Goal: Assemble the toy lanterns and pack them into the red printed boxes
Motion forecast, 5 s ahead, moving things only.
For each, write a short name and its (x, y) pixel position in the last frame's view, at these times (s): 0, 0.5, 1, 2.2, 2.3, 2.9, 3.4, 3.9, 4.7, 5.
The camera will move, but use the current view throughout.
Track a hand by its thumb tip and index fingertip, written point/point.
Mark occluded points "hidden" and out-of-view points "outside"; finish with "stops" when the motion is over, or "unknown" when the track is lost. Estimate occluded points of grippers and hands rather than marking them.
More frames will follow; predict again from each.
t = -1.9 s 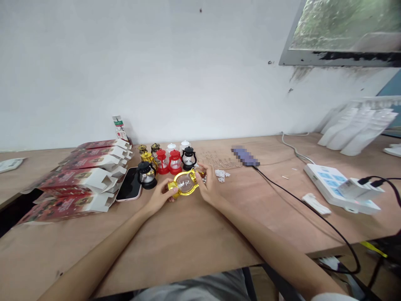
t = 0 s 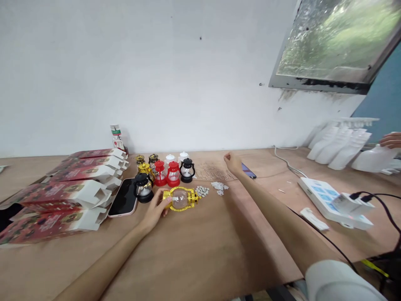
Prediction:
gold toy lantern: (180, 198) (170, 206) (174, 205) (176, 206) (176, 206) (176, 207) (176, 208) (177, 209) (171, 206) (172, 208)
left hand: (174, 195)/(171, 195) (170, 195)/(166, 190) (179, 209)/(177, 193) (184, 212)/(179, 198) (183, 211)/(178, 197) (184, 213)/(179, 199) (184, 214)/(179, 199) (184, 216)/(180, 199) (177, 213)/(178, 194) (175, 213)/(178, 195)
right hand: (225, 157)/(223, 158) (211, 160)/(213, 157) (185, 203)/(180, 203) (194, 175)/(191, 176) (194, 175)/(190, 176) (200, 180)/(193, 184) (188, 174)/(187, 163) (193, 165)/(193, 164) (179, 209)/(174, 208) (180, 209)/(175, 212)

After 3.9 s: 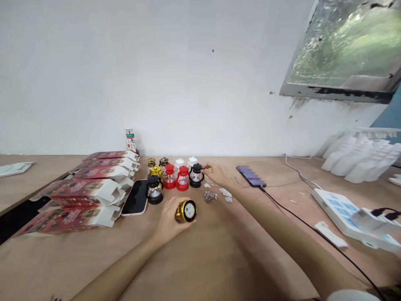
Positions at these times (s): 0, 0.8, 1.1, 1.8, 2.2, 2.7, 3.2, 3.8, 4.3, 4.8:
gold toy lantern: (186, 212) (180, 208) (181, 210) (179, 205) (179, 203) (180, 208) stops
left hand: (192, 219)/(190, 202) (185, 216)/(187, 198) (184, 215)/(187, 198) (181, 209)/(182, 196) (185, 210)/(183, 190) (183, 214)/(179, 198) (189, 219)/(182, 207) (184, 216)/(185, 203) stops
right hand: (201, 169)/(202, 168) (189, 212)/(184, 211) (189, 212)/(185, 215) (201, 197)/(197, 201) (230, 185)/(228, 186) (200, 199)/(200, 200) (193, 210)/(188, 211) (195, 205)/(190, 206) (194, 204)/(190, 206) (196, 205)/(193, 208)

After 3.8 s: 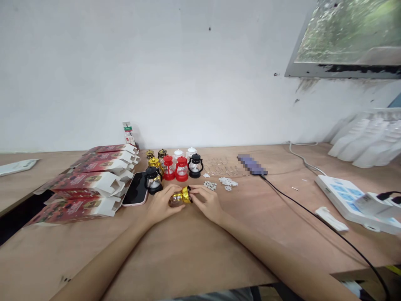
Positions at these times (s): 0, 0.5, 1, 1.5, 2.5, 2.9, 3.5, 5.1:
gold toy lantern: (180, 197) (180, 197) (180, 197) (181, 199) (177, 198) (175, 202) (170, 207) (211, 177)
left hand: (182, 205)/(183, 193) (182, 204)/(183, 193) (182, 203)/(183, 192) (182, 205)/(184, 195) (181, 195)/(180, 187) (178, 195)/(181, 195) (179, 196)/(179, 205) (221, 163)/(213, 174)
right hand: (192, 194)/(188, 195) (192, 194)/(188, 195) (193, 194)/(190, 197) (193, 197)/(191, 200) (192, 202)/(186, 191) (190, 205)/(185, 198) (185, 218)/(187, 207) (217, 172)/(215, 174)

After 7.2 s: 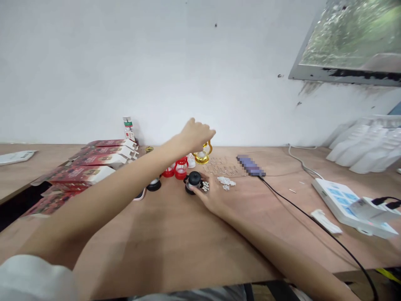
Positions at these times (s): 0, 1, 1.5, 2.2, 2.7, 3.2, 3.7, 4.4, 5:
gold toy lantern: (202, 151) (198, 157) (194, 164) stops
black toy lantern: (194, 182) (189, 196) (189, 186) (180, 195) (183, 199) (184, 197) (180, 194) (183, 196) (184, 197)
left hand: (201, 143)/(206, 139) (207, 179)/(203, 168) (185, 196)/(188, 183) (180, 197)/(179, 189) (182, 199)/(184, 191) (180, 198)/(184, 191) (178, 197)/(179, 188) (181, 198)/(183, 190) (184, 198)/(184, 191)
right hand: (192, 187)/(198, 173) (192, 201)/(188, 183) (205, 186)/(201, 172) (203, 183)/(202, 185) (191, 198)/(190, 205) (192, 202)/(182, 201) (212, 183)/(207, 181) (202, 184)/(200, 184) (194, 199)/(186, 196)

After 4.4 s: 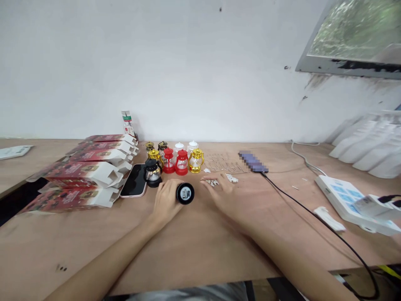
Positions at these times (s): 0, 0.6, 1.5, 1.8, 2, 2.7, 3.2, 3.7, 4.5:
right hand: (204, 181)/(202, 181) (196, 196)/(188, 193) (214, 182)/(208, 180) (206, 181)/(205, 179) (198, 193)/(197, 191) (195, 198)/(191, 202) (192, 204)/(184, 193) (193, 202)/(190, 186) (216, 186)/(210, 184)

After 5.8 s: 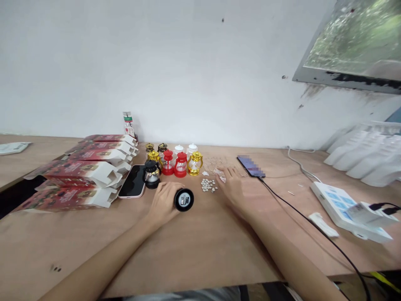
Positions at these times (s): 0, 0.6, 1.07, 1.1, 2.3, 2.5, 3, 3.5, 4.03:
right hand: (217, 174)/(216, 171) (191, 202)/(190, 196) (194, 198)/(189, 198) (194, 198)/(190, 197) (191, 196)/(189, 197) (190, 197)/(190, 201) (194, 196)/(190, 201) (195, 197)/(191, 200) (192, 202)/(189, 202)

